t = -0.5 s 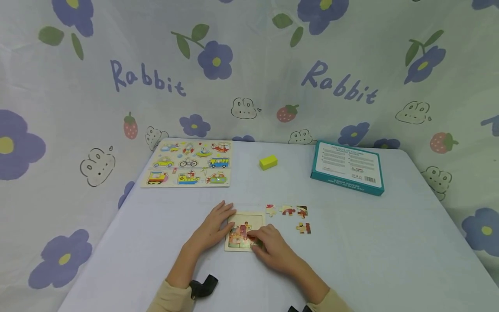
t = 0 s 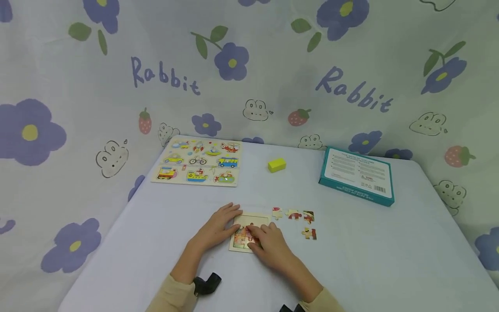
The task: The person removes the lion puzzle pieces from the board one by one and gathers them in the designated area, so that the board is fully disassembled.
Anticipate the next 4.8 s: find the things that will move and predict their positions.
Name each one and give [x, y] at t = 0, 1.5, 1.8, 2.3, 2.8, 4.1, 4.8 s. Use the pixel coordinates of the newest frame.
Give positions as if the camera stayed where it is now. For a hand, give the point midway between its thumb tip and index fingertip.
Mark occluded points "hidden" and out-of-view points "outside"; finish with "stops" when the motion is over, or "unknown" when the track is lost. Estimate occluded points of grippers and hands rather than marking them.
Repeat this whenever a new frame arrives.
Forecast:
red and yellow lion face puzzle piece: [249, 232] [252, 231] [253, 231] [253, 232] [257, 231] [296, 224] [295, 226]
right hand: [242, 239] [245, 233] [246, 233] [245, 235] [249, 230] [291, 226] [291, 226]

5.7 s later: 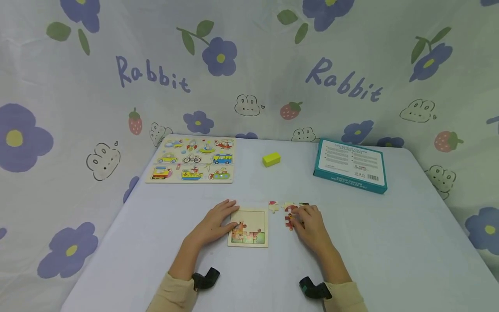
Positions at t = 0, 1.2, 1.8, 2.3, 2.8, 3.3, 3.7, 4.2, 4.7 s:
right hand: [288, 220] [250, 240] [246, 233] [236, 230] [235, 232] [235, 232] [236, 231] [237, 230] [240, 224]

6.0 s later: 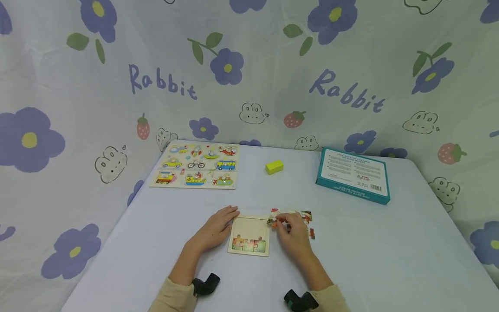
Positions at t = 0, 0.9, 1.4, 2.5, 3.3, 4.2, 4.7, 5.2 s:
right hand: [272, 223] [276, 226] [274, 228] [272, 231] [263, 239] [257, 249] stops

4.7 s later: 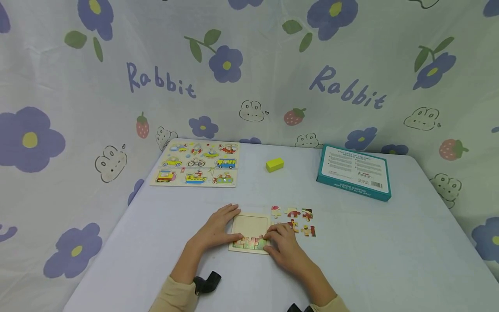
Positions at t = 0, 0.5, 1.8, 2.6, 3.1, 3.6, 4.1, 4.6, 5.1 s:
green and red corner puzzle piece: [262, 243] [262, 243] [263, 243] [263, 241] [266, 238] [280, 236] [297, 239] [307, 247] [311, 245]
right hand: [259, 248] [259, 247] [255, 244] [255, 243] [258, 241] [272, 236] [291, 239] [301, 245] [309, 246]

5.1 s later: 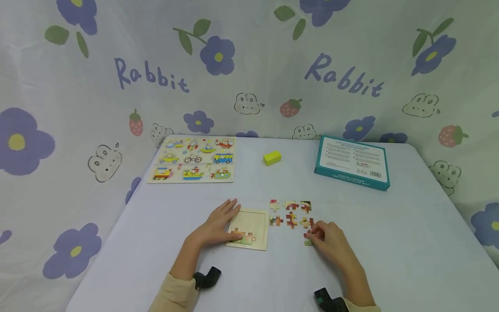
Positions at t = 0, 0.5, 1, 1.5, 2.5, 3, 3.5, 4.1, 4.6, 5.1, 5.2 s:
right hand: [308, 239] [307, 242] [308, 243] [309, 244] [314, 235] [285, 236] [242, 240] [236, 243] [235, 244] [239, 240] [240, 240]

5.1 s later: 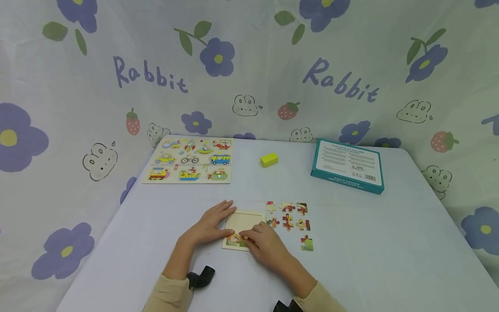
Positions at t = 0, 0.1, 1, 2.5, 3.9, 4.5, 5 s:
green and yellow lion paws puzzle piece: [244, 240] [244, 240] [270, 232] [290, 241] stops
right hand: [236, 241] [237, 241] [265, 232] [286, 241] [282, 245] [260, 246] [239, 251]

